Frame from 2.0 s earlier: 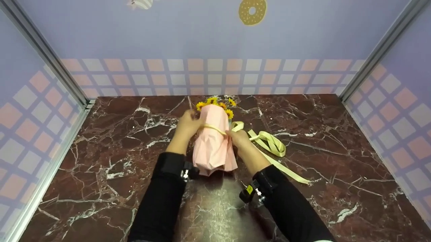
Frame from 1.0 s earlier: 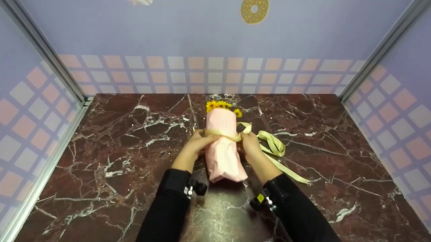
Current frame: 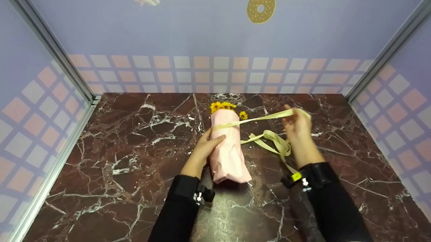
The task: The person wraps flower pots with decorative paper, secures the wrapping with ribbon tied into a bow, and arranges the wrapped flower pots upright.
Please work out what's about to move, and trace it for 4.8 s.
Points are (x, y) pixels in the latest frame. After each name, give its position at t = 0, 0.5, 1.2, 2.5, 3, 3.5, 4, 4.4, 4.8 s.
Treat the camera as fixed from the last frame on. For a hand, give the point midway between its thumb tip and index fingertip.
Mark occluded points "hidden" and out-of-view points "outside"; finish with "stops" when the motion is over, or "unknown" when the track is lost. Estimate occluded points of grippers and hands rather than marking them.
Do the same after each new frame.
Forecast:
pale yellow ribbon: (246, 121) (245, 125) (244, 131) (239, 136) (239, 132) (238, 128) (236, 125) (227, 128) (227, 128)

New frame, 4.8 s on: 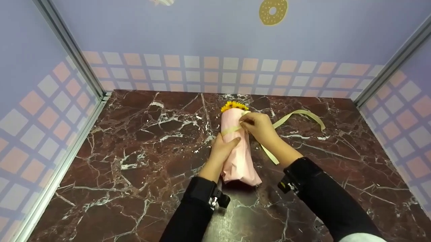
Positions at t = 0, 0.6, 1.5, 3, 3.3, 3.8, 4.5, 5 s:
left hand: (227, 133) (239, 134) (238, 129) (196, 116) (188, 116) (181, 114) (172, 109) (170, 109)
right hand: (237, 120) (237, 120) (239, 118) (248, 115) (247, 118) (244, 119) (252, 124) (256, 127)

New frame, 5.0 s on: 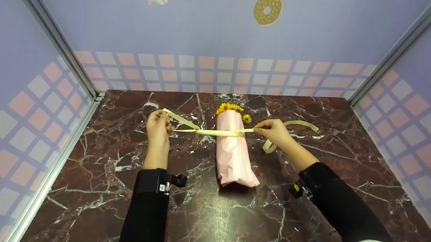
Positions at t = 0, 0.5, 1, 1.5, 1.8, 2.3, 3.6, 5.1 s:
pale yellow ribbon: (232, 133) (231, 133) (232, 133) (231, 132) (231, 132) (231, 132) (232, 132) (213, 136)
left hand: (165, 110) (178, 125) (219, 137) (195, 115) (166, 108) (136, 116) (207, 140) (203, 133)
right hand: (251, 127) (249, 129) (246, 130) (248, 129) (251, 129) (255, 131) (251, 133) (217, 135)

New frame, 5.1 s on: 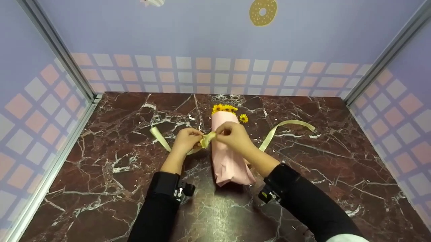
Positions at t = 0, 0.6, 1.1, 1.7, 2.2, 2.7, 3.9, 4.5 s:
pale yellow ribbon: (211, 136) (207, 139) (225, 130) (216, 137) (230, 133) stops
left hand: (200, 133) (201, 131) (197, 131) (196, 126) (215, 135) (210, 131) (205, 136) (205, 136)
right hand: (214, 135) (206, 137) (229, 105) (217, 127) (237, 129) (241, 132) (241, 137) (242, 138)

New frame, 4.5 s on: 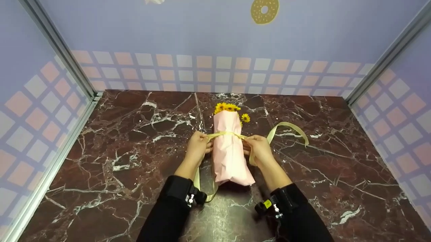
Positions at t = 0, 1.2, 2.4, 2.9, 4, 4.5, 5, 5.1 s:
left hand: (205, 135) (205, 138) (220, 103) (224, 103) stops
right hand: (242, 137) (245, 135) (246, 133) (248, 134) (262, 143) (258, 135) (248, 120) (245, 118)

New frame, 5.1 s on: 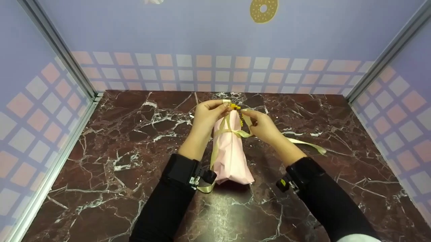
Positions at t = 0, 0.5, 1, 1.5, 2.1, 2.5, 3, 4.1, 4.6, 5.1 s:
left hand: (226, 100) (227, 101) (226, 101) (226, 102) (227, 104) (221, 102) (218, 107) (206, 114) (217, 119) (229, 115)
right hand: (245, 117) (230, 110) (226, 105) (227, 103) (223, 105) (225, 106) (226, 106) (232, 104) stops

